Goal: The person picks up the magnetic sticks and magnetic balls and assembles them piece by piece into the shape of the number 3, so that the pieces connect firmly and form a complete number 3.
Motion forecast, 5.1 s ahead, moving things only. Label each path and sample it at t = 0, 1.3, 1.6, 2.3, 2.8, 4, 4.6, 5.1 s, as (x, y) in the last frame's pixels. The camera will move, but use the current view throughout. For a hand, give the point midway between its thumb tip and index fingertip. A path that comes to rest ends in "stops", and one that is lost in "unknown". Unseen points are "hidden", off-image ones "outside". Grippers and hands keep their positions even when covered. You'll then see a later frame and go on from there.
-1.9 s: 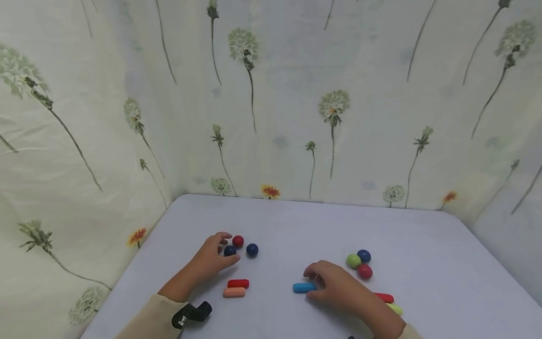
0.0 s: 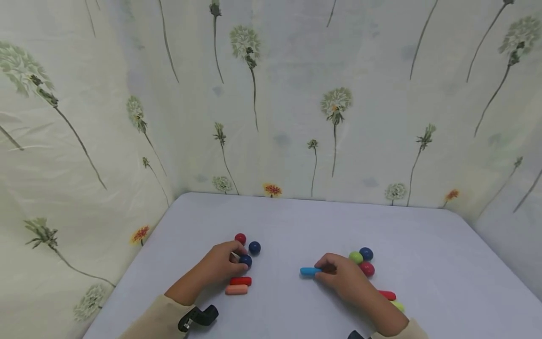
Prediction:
dark blue magnetic ball: (246, 262) (267, 269) (272, 269) (289, 272) (293, 271) stops
left hand: (260, 259) (278, 266) (283, 267) (299, 269) stops
right hand: (324, 268) (324, 268) (323, 269) (322, 269) (323, 270) (357, 247) (376, 252) (371, 262)

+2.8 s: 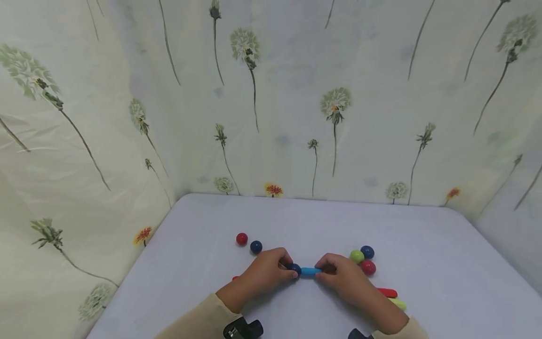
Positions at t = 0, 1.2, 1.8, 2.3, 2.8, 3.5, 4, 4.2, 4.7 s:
red magnetic ball: (368, 267) (368, 267) (368, 267) (367, 267) (368, 268) (347, 267) (333, 270) (331, 271) (329, 272)
lime green magnetic ball: (357, 257) (357, 257) (357, 257) (357, 257) (357, 257) (363, 259) (367, 260) (369, 263) (373, 267)
right hand: (324, 269) (358, 246) (377, 251) (372, 260) (374, 262) (354, 262) (342, 265) stops

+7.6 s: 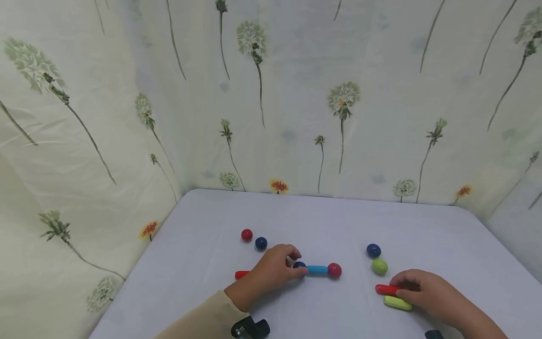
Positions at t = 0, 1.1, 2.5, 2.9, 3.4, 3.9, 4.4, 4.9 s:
red magnetic stick: (387, 290) (384, 274) (348, 266) (343, 263) (346, 265) (336, 259) stops
left hand: (314, 262) (321, 272) stops
right hand: (397, 287) (392, 271) (358, 262) (355, 260) (356, 257) (346, 250) (341, 252) (341, 252)

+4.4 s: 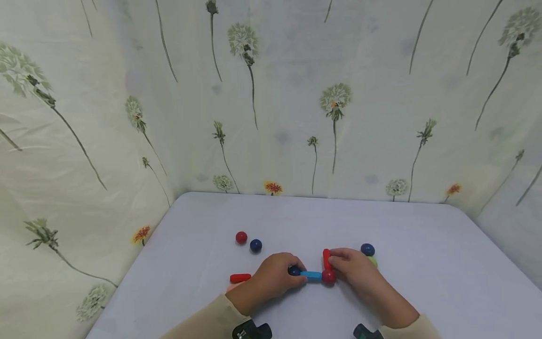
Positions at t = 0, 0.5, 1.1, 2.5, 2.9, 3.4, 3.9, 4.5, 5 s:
dark blue magnetic ball: (368, 250) (368, 250) (368, 250) (368, 250) (367, 249) (368, 249) (367, 247) (345, 245) (333, 246)
left hand: (316, 274) (318, 275) (336, 275) stops
right hand: (336, 252) (336, 252) (337, 254) (382, 240) (373, 242) (374, 243) (374, 241) (353, 241) (343, 241)

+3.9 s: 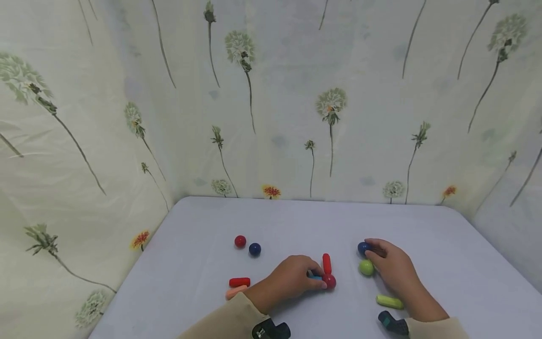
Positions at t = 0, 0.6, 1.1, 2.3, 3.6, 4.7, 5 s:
dark blue magnetic ball: (364, 249) (342, 247) (331, 248) (325, 251) stops
lime green magnetic stick: (390, 301) (390, 301) (390, 301) (390, 301) (390, 301) (388, 297) (386, 290)
right hand: (371, 243) (351, 243) (341, 243) (338, 245) (382, 281) (388, 294) (386, 288)

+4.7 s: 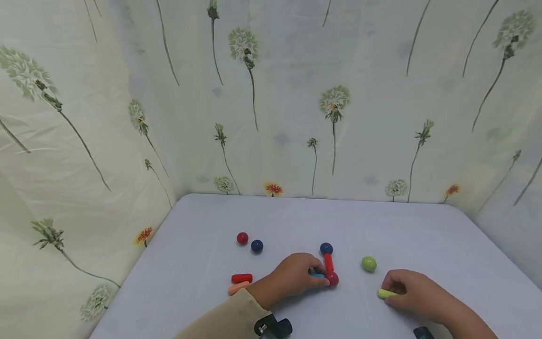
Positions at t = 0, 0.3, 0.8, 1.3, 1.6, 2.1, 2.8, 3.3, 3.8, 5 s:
lime green magnetic stick: (390, 295) (388, 288) (390, 275) (381, 264) (380, 258) (362, 242) (340, 237) (336, 242) (334, 241) (331, 235)
left hand: (337, 276) (337, 276) (336, 275) (336, 275) (336, 274) (336, 275) (338, 271) (337, 266) stops
right hand: (389, 291) (387, 286) (387, 271) (382, 260) (379, 255) (363, 240) (343, 235) (342, 240) (340, 238) (342, 229)

